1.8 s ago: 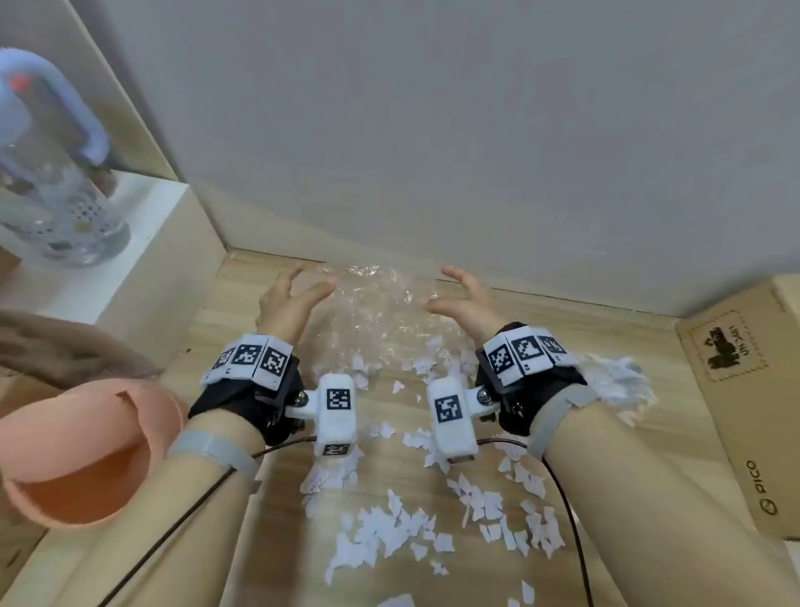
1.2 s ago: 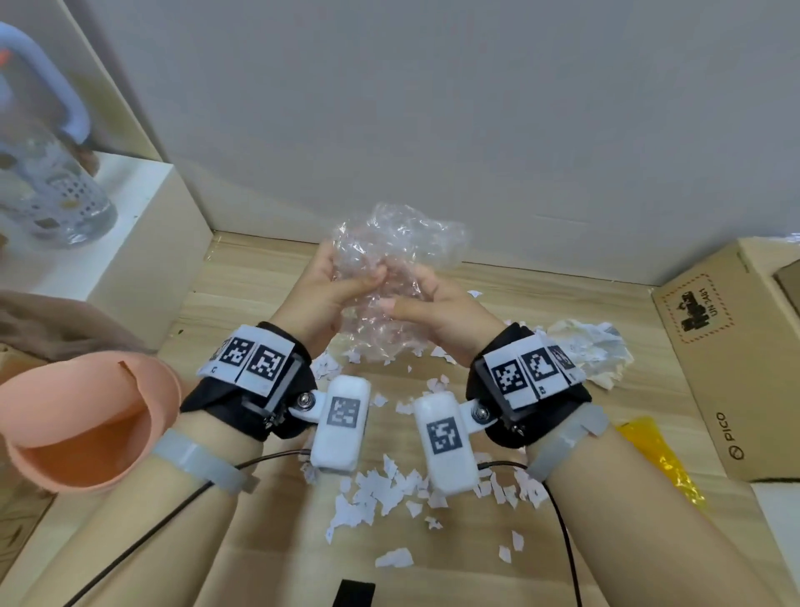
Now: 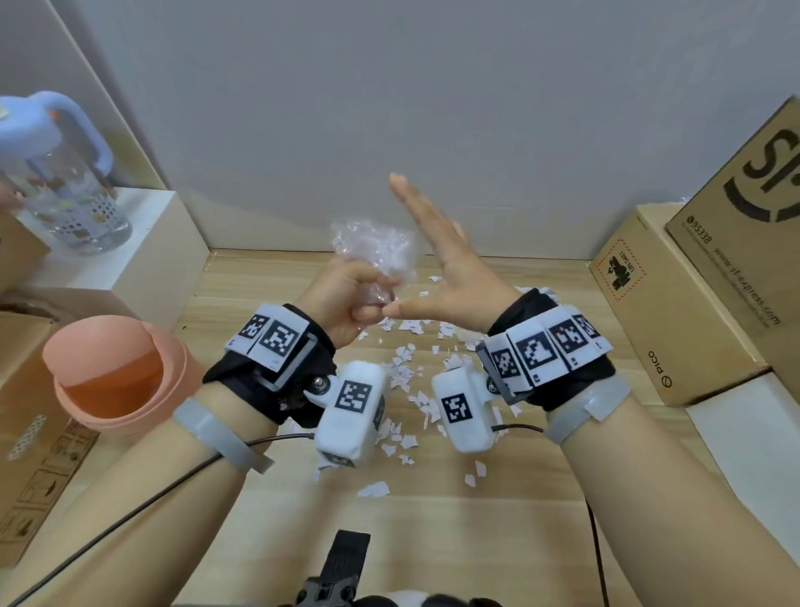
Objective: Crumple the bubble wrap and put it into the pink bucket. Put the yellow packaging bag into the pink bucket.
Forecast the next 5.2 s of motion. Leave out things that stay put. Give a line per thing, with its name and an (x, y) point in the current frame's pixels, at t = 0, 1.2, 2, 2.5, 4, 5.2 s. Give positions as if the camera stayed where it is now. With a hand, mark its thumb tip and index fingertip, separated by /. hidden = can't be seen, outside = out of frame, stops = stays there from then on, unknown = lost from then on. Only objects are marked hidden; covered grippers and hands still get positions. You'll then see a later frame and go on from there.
clear bubble wrap: (372, 254) (369, 320) (242, 309) (219, 316) hidden hidden
pink swing-lid bucket: (121, 373) (121, 373) (205, 366) (192, 373) (287, 338) (267, 332)
yellow packaging bag: (595, 395) (595, 395) (595, 395) (595, 395) (571, 381) (299, 293)
left hand: (397, 284)/(391, 264) (349, 324)/(343, 286) (199, 323)/(176, 287) (177, 333)/(183, 285) (266, 304)/(251, 270) (267, 306)/(267, 272)
right hand: (378, 309)/(394, 177) (355, 317)/(355, 307) (222, 306)/(239, 289) (226, 331)/(238, 309) (551, 410)/(590, 372) (252, 382)/(300, 370)

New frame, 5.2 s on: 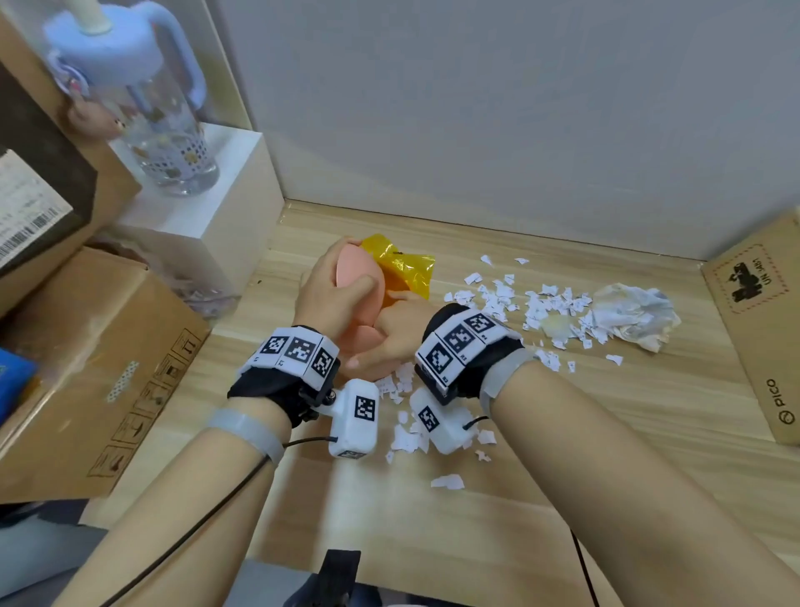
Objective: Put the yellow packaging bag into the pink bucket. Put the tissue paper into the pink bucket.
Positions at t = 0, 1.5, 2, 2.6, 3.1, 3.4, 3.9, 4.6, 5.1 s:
pink swing-lid bucket: (362, 307) (366, 318) (363, 311) (382, 301) (383, 300) (386, 303) (387, 314) (382, 308) (328, 302)
yellow packaging bag: (400, 268) (371, 318) hidden hidden hidden hidden hidden hidden hidden
crumpled white tissue paper: (635, 314) (635, 314) (635, 314) (635, 314) (617, 322) (588, 261) (413, 278) (410, 298) hidden
left hand: (372, 281)/(368, 240) (370, 279)/(365, 239) (370, 277)/(366, 238) (376, 266)/(361, 230) (374, 264)/(359, 227) (381, 265)/(368, 225) (401, 275)/(393, 234) (415, 316)/(374, 248) (329, 303)/(299, 246)
right hand: (346, 360)/(399, 356) (388, 309)/(380, 294) (351, 328)/(352, 299) (567, 313)/(577, 276) (631, 346)/(613, 322) (608, 289)/(591, 276) (416, 317)/(410, 307) (409, 337)/(399, 322) (340, 351)/(334, 320)

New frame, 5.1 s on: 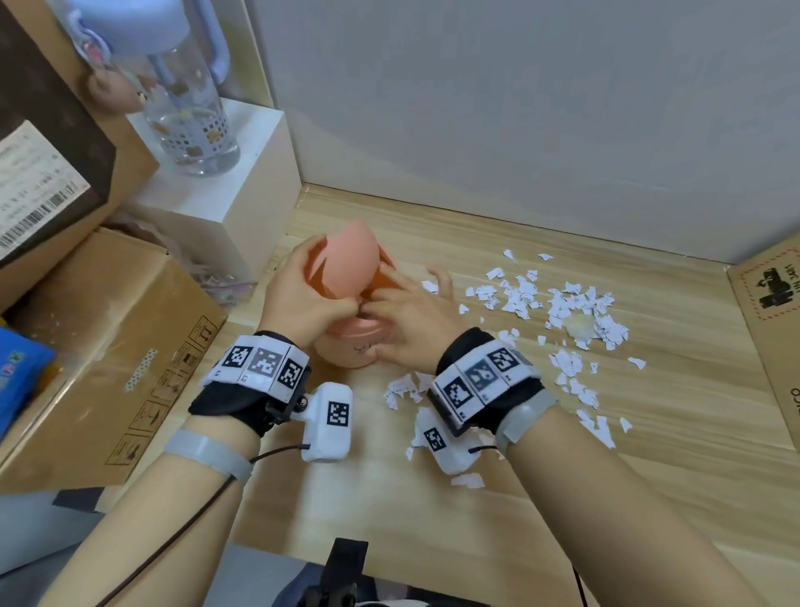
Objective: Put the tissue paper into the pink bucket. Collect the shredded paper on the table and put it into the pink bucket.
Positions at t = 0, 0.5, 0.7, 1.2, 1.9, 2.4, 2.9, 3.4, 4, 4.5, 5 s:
pink swing-lid bucket: (352, 294) (346, 287) (357, 275) (352, 255) (311, 272) stops
shredded white paper scraps: (556, 332) (556, 332) (556, 332) (556, 332) (535, 331) (512, 348) (511, 343) (514, 350) (510, 392) (496, 388) (473, 392)
left hand: (360, 298)/(327, 235) (336, 301)/(319, 240) (332, 292)/(323, 231) (392, 253)/(312, 198) (513, 333)/(496, 303) (410, 270)/(367, 251) (511, 306)/(507, 277) (506, 271)/(504, 244) (468, 335)/(469, 313) (499, 378)/(488, 348) (369, 227)/(360, 163)
right hand: (368, 347)/(361, 314) (373, 318)/(338, 284) (331, 332)/(337, 310) (523, 321)/(521, 293) (530, 356)/(542, 308) (556, 298)/(586, 272) (505, 311)/(507, 272) (509, 285)/(508, 253) (555, 365)/(553, 331) (497, 394)/(523, 355) (473, 392)/(496, 325)

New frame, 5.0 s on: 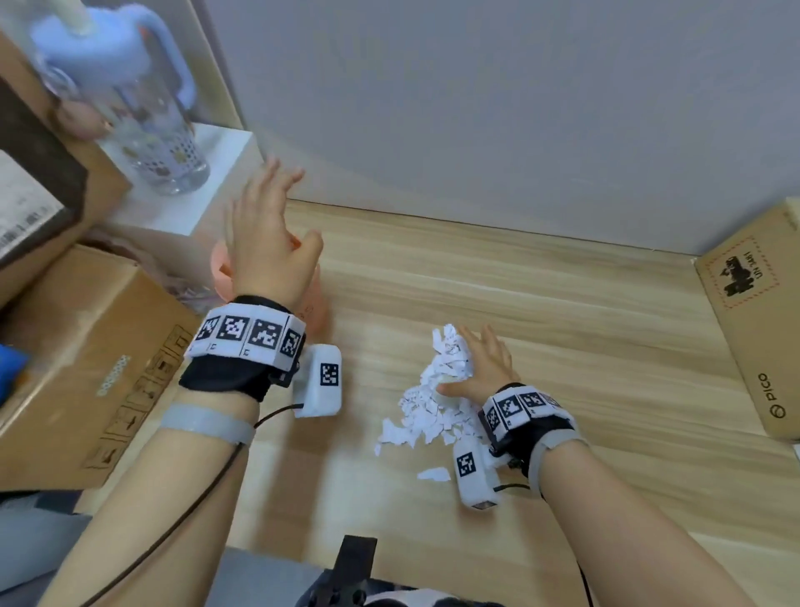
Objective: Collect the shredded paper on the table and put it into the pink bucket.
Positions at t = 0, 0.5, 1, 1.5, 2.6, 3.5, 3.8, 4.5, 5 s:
pink swing-lid bucket: (281, 285) (317, 281) (377, 307) (382, 310) (388, 310) (374, 304) (377, 303) stops
shredded white paper scraps: (438, 388) (428, 390) (445, 395) (467, 426) (463, 426) (427, 390) (443, 398) (457, 425) (462, 432)
left hand: (314, 230)/(301, 173) (309, 274)/(281, 232) (398, 315)/(355, 236) (406, 329)/(364, 242) (401, 326)/(365, 244) (398, 311)/(356, 246) (399, 311)/(354, 244) stops
right hand: (437, 388)/(459, 322) (433, 415)/(433, 354) (465, 375)/(462, 356) (395, 288)/(404, 284) (411, 273)/(403, 268) (421, 411)/(415, 385) (461, 384)/(440, 384) (391, 282)/(386, 266) (397, 263)/(381, 234)

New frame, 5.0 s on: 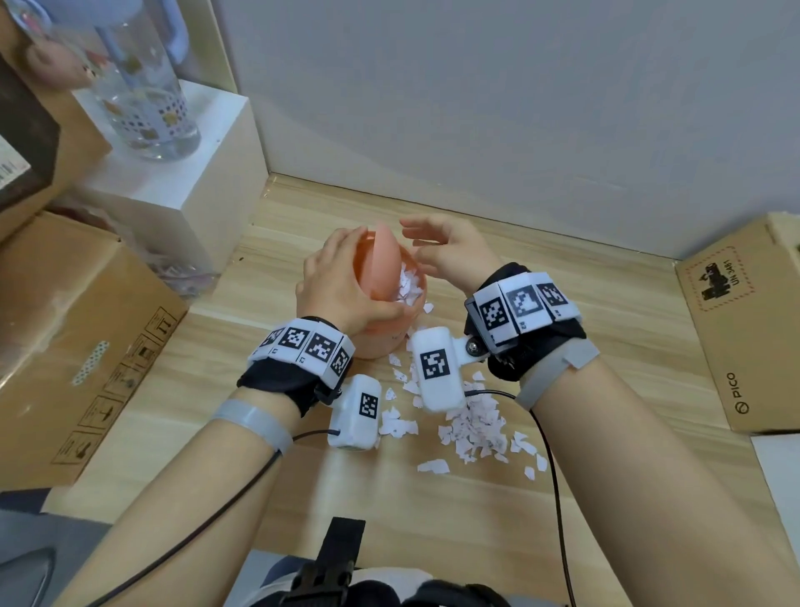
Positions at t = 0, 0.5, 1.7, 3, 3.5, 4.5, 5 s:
pink swing-lid bucket: (388, 292) (381, 293) (359, 274) (360, 280) (360, 280) (376, 285) (395, 298)
shredded white paper scraps: (472, 428) (472, 428) (410, 400) (456, 425) (458, 424) (446, 424) (441, 271)
left hand: (413, 305)/(364, 225) (407, 308)/(365, 223) (388, 282)/(335, 215) (428, 438)/(430, 385) (443, 444)/(446, 393) (398, 268)/(353, 209) (414, 288)/(386, 214)
right hand: (414, 254)/(397, 222) (404, 313)/(389, 312) (407, 386)/(386, 367) (477, 430)/(479, 393) (475, 442)/(474, 405) (468, 417)/(442, 404) (438, 267)/(433, 270)

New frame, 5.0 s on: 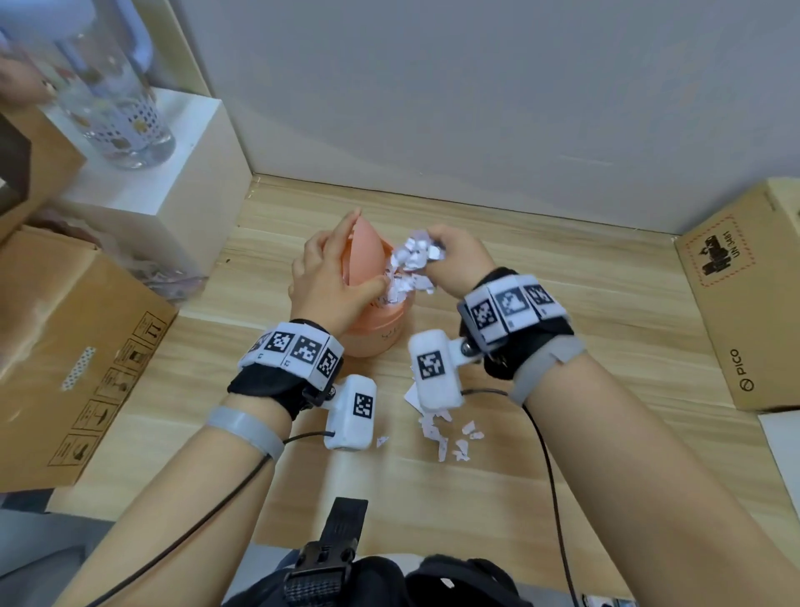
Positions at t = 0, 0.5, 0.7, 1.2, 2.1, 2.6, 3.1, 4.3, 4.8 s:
shredded white paper scraps: (411, 260) (395, 267) (426, 407) (426, 407) (410, 393) (434, 291) (384, 262) (444, 388) (460, 414)
right hand: (410, 257)/(406, 261) (401, 285)/(384, 248) (414, 268)/(392, 243) (453, 395)/(447, 319) (404, 418)/(391, 395) (418, 301)/(413, 296) (404, 262)/(381, 235) (436, 354)/(420, 318) (459, 433)/(446, 404)

